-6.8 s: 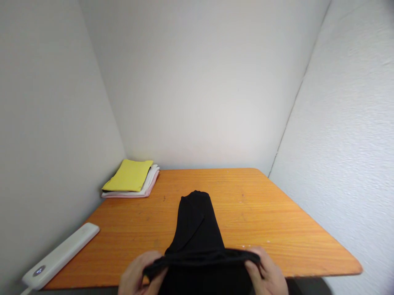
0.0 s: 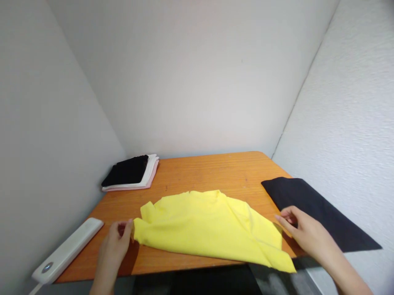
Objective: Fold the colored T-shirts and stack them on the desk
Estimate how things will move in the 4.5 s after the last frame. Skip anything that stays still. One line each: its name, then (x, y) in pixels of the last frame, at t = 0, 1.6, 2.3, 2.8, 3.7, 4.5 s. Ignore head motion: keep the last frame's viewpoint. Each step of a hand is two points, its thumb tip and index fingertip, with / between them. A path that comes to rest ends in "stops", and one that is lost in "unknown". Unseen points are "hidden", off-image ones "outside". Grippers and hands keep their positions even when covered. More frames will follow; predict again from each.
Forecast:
yellow T-shirt: (206, 227) hidden (203, 215) (214, 210) (207, 205) (213, 206)

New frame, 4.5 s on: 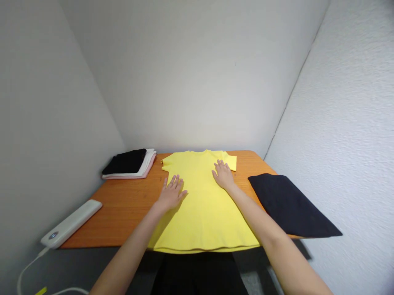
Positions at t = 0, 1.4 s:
left hand: (185, 191)/(182, 181) (178, 201)/(177, 190)
right hand: (213, 171)/(216, 164) (215, 209)/(219, 193)

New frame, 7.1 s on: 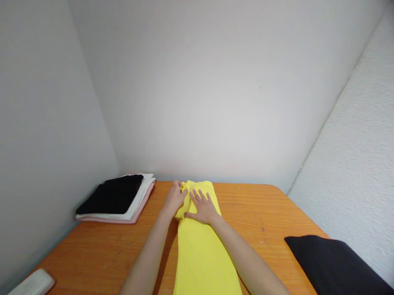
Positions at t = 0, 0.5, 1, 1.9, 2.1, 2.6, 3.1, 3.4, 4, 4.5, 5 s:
yellow T-shirt: (202, 238) (202, 238) (206, 241) (206, 231) (207, 234) (205, 237) (202, 253) (202, 275) (202, 278) (200, 284) (202, 289)
left hand: (185, 191)/(182, 186) (188, 204)/(193, 201) (208, 214)/(196, 200) (207, 218)/(197, 201) (207, 217)/(197, 202) (204, 219)/(197, 205) (205, 214)/(196, 200) (181, 207)/(180, 203) (178, 225)/(179, 222) (181, 226)/(183, 221) (197, 256)/(198, 234)
right hand: (186, 214)/(190, 193) (191, 212)/(189, 196) (195, 190)/(193, 188) (185, 181)/(184, 181) (179, 185)/(177, 184) (175, 197)/(174, 192) (202, 208)/(203, 196) (230, 237)/(231, 230) (223, 235)/(227, 234) (213, 257)/(215, 232) outside/(210, 250)

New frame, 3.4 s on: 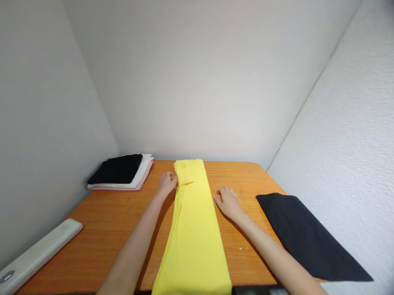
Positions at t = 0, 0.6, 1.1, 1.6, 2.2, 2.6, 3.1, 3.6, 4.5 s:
yellow T-shirt: (193, 221) (194, 222) (192, 224) (193, 225) (195, 229) (195, 231) (197, 239) (199, 264) (194, 232)
left hand: (177, 177)/(176, 175) (175, 190)/(176, 188) (177, 190)/(179, 187) (190, 207)/(190, 195) (172, 251)/(183, 231) (151, 292)/(183, 275) outside unknown
right hand: (215, 195)/(216, 192) (210, 195)/(213, 195) (201, 207)/(203, 193) (197, 228)/(199, 202) outside/(208, 250) (234, 272)/(212, 267) outside/(215, 282) (249, 281)/(239, 283) (191, 221)/(196, 201)

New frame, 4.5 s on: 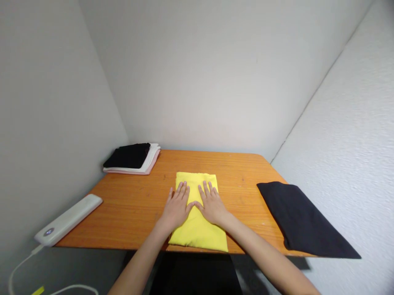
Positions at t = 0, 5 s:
yellow T-shirt: (197, 211) (274, 188)
black T-shirt with print: (128, 156) (155, 165)
left hand: (194, 201)/(191, 187) (165, 165)/(164, 169)

